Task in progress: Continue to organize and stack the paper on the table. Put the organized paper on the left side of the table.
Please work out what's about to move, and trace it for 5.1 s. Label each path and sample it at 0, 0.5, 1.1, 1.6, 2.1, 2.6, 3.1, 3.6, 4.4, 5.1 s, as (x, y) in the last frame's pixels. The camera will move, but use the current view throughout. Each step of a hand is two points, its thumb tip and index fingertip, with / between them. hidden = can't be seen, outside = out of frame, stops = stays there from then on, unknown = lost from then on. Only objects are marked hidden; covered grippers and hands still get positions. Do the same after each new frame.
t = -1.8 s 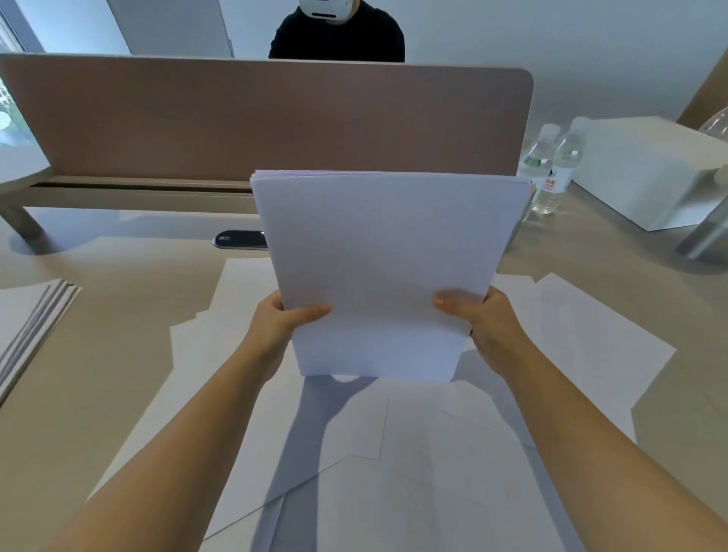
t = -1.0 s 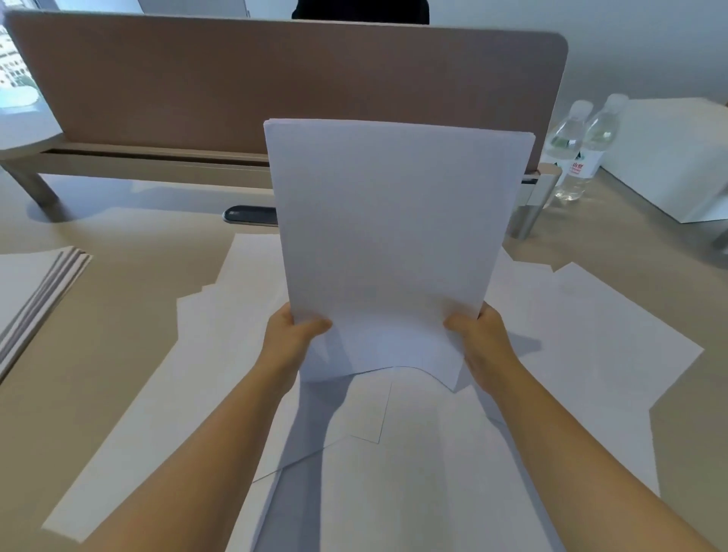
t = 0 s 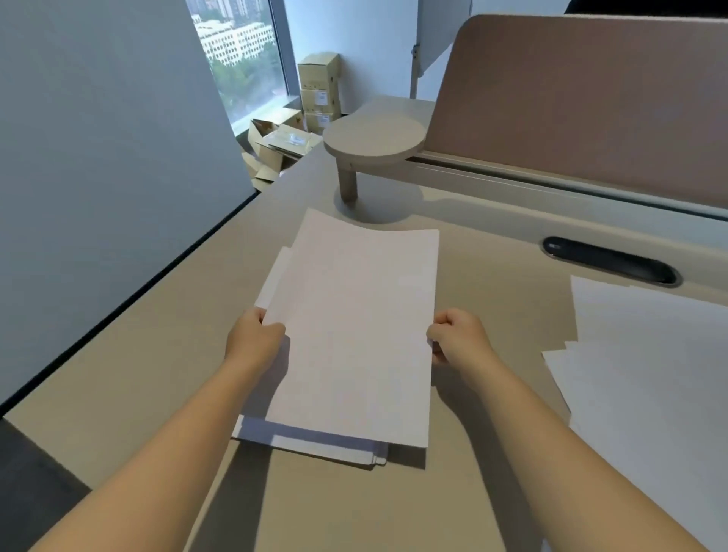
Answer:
stack of white paper: (356, 330) (310, 333) stops
bunch of white paper sheets: hidden hidden (679, 487) (687, 489) (682, 501) (657, 525) (679, 457) (697, 438) (702, 460) (628, 457)
left hand: (270, 328)/(277, 328) (292, 333)/(284, 315) (584, 438)/(542, 406) (600, 411)/(560, 365) (619, 435)/(552, 395) (569, 471)/(573, 459) (598, 416)/(595, 402) (600, 389)/(547, 345) (611, 379)/(607, 405) (554, 409)/(546, 410)
right hand: (438, 338)/(432, 335) (431, 342)/(431, 335) outside outside outside outside outside outside outside outside/(717, 450)

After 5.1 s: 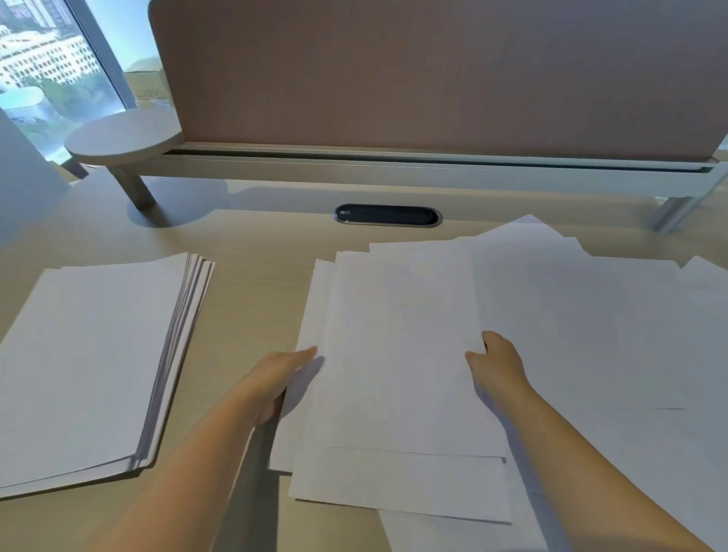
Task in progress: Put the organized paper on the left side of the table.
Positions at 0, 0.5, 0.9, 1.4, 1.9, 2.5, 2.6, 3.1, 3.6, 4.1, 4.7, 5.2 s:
bunch of white paper sheets: (398, 376) (326, 333) (447, 348) (537, 349) (525, 373) (527, 390) (526, 394) (520, 384) (534, 392) (508, 413) (487, 415) (471, 424)
left hand: (325, 355)/(330, 358) (256, 348)/(268, 330) (373, 342)/(360, 340) (454, 336)/(456, 342) (474, 345)/(472, 346) (460, 373)/(451, 358) (453, 376)/(449, 360) (459, 338)/(464, 348) (458, 352)/(443, 356) (433, 384)/(411, 371) (421, 374)/(370, 330) (375, 417)/(367, 432)
right hand: (471, 353)/(461, 347) (392, 321)/(402, 329) (521, 332)/(516, 334) (621, 328)/(636, 313) (608, 358)/(582, 341) (616, 362)/(614, 346) (625, 357)/(627, 352) (631, 329)/(631, 327) (620, 361)/(658, 375) (594, 374)/(594, 377) (538, 351)/(545, 321) (554, 405)/(568, 372)

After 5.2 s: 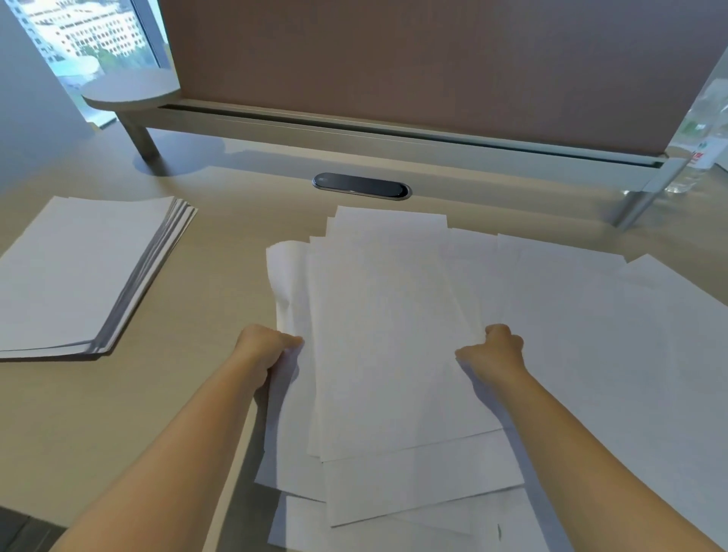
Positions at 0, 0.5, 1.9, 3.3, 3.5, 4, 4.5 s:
bunch of white paper sheets: (387, 364) (357, 354) (331, 361) (346, 192) (350, 165) (354, 225) (359, 216)
left hand: (300, 344)/(292, 356) (259, 333)/(262, 336) (249, 348)/(256, 345) (290, 209)/(284, 182) (285, 174)/(282, 152) (278, 167)/(269, 139) (303, 254)/(303, 228)
right hand: (462, 356)/(487, 334) (435, 336)/(448, 316) (377, 348)/(386, 338) (396, 198)/(406, 181) (406, 158)/(417, 141) (419, 181)/(424, 156) (402, 239)/(407, 219)

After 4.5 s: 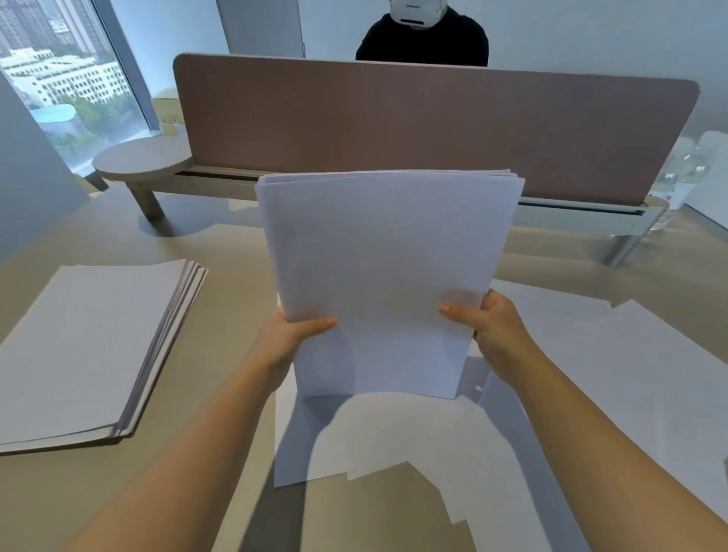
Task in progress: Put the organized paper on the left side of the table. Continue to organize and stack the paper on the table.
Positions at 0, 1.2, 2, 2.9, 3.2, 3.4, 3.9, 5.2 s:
bunch of white paper sheets: (387, 282) (361, 285) (38, 329) (159, 332) stops
bunch of white paper sheets: (489, 398) (489, 398) (489, 398) (489, 398) (489, 398) (516, 393) (517, 396) (518, 425)
left hand: (339, 325)/(334, 297) (286, 327)/(290, 310) outside/(14, 330) (300, 346)/(308, 341) (356, 370)/(328, 342) (375, 375)/(349, 343) (379, 367)/(341, 326) (367, 380)/(374, 382)
right hand: (433, 306)/(436, 285) (437, 292)/(436, 294) (173, 325)/(162, 319) (421, 350)/(422, 347) (531, 399)/(576, 379) (536, 408)/(585, 390) (531, 398)/(584, 386) (549, 430)/(550, 423)

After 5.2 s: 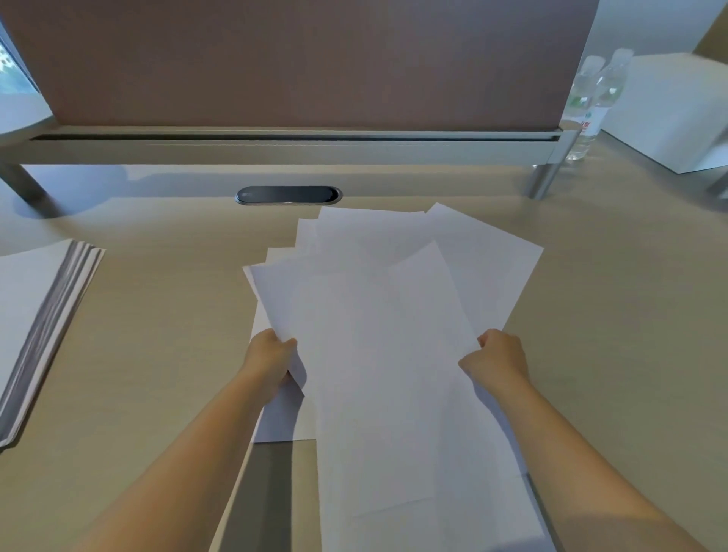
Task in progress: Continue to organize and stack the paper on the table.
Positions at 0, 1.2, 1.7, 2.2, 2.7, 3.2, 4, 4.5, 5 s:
bunch of white paper sheets: (398, 359) (371, 339) (369, 335) (355, 340) (345, 350) (365, 338) (353, 336) (351, 346) (351, 331)
left hand: (292, 342)/(299, 342) (253, 300)/(246, 320) (237, 305)/(241, 318) (275, 308)/(242, 309) (244, 323)/(226, 321) (279, 293)/(253, 278) (263, 310)/(250, 286) (268, 328)/(247, 341) (270, 284)/(270, 283)
right hand: (474, 362)/(473, 355) (451, 305)/(454, 315) (428, 302)/(431, 290) (386, 319)/(418, 303) (397, 323)/(390, 315) (426, 309)/(483, 298) (391, 305)/(427, 280) (402, 324)/(413, 322) (413, 299)/(430, 284)

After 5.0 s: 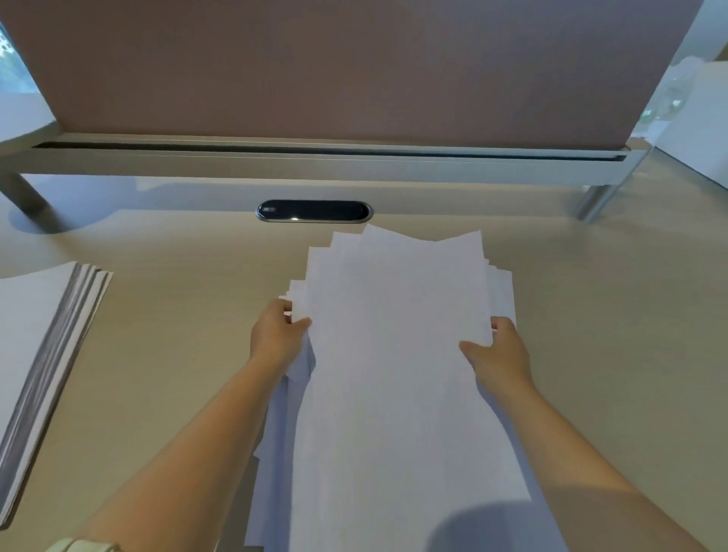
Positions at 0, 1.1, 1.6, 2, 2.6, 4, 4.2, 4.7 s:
bunch of white paper sheets: (392, 376) (393, 409) (396, 421) (389, 412) (372, 265) (380, 254) (386, 230) (387, 271)
left hand: (302, 319)/(301, 317) (334, 374)/(297, 368) (303, 389)/(305, 384) (306, 395)/(302, 407) (246, 296)/(248, 253) (305, 282)/(291, 250) (323, 274)/(306, 237) (310, 239)/(294, 197)
right hand: (463, 341)/(480, 322) (446, 377)/(470, 364) (457, 396)/(465, 398) (459, 387)/(476, 388) (432, 302)/(442, 291) (451, 273)/(449, 250) (445, 249)/(457, 227) (461, 228)/(466, 202)

